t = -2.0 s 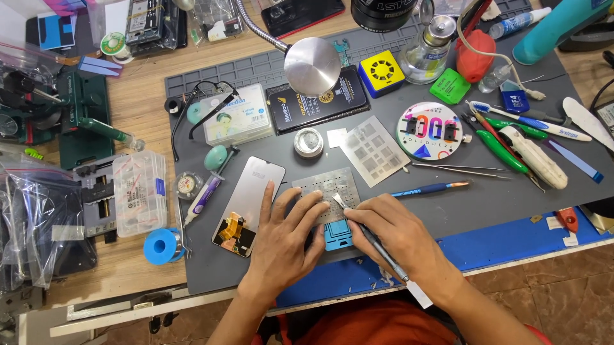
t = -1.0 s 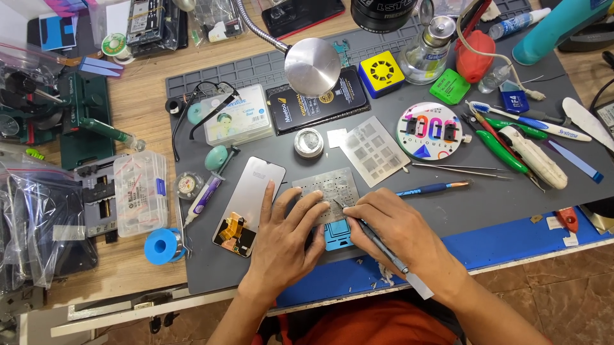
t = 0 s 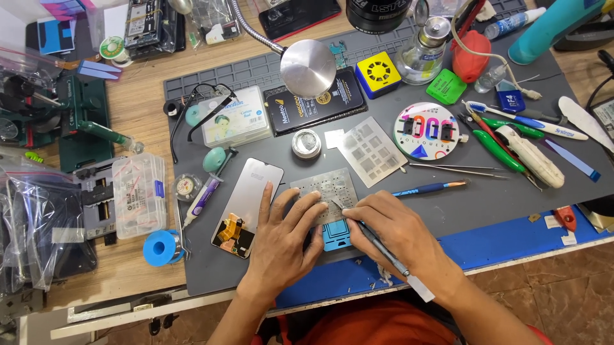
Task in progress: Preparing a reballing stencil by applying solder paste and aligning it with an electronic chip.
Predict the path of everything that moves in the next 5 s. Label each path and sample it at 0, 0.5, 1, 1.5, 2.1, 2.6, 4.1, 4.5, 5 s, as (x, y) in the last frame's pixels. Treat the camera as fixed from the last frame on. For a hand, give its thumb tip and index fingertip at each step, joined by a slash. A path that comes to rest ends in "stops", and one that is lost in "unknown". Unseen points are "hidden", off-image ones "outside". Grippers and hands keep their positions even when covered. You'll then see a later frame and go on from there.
double-ended metal spatula knife: (381, 249) (379, 243) (399, 257) (384, 257) (375, 258) (375, 262) (376, 256) (372, 258) (371, 261)
right hand: (347, 221)/(345, 213) (345, 216)/(343, 211) (358, 224)/(356, 207) (355, 228)/(350, 213) (349, 230)/(345, 214) stops

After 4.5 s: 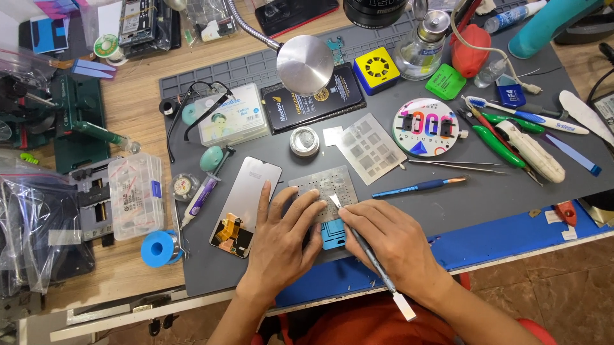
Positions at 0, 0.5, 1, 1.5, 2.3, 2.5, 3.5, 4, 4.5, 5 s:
double-ended metal spatula knife: (371, 257) (370, 260) (370, 260) (371, 260) (374, 253) (377, 256) (383, 255) (384, 252) (382, 247) (378, 246)

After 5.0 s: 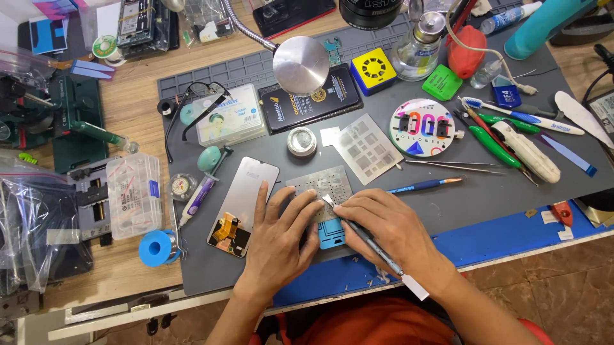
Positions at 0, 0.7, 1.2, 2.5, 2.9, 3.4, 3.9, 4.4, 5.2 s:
double-ended metal spatula knife: (374, 246) (393, 229) (397, 186) (393, 176) (397, 176) (392, 179) (396, 177) (389, 173) (399, 174)
right hand: (343, 223)/(336, 212) (395, 205)/(371, 188) (364, 192)/(356, 180) (355, 196)/(336, 191) (364, 198)/(341, 192) (358, 198)/(337, 193) (363, 198)/(341, 193) (355, 197)/(334, 192) (364, 196)/(342, 192)

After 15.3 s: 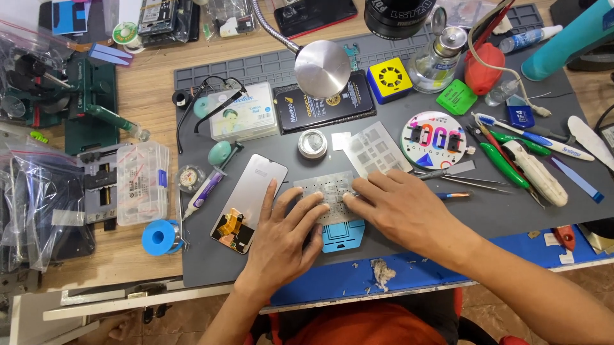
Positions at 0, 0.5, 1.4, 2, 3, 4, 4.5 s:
double-ended metal spatula knife: (410, 181) (403, 182) (416, 182) (426, 193) (375, 154) (385, 151) (379, 141)
right hand: (367, 204)/(349, 196) (363, 204)/(348, 198) (387, 189)/(367, 176) (404, 193)/(395, 173) (334, 156)/(333, 149) (343, 141)/(344, 142) (328, 145)/(341, 143)

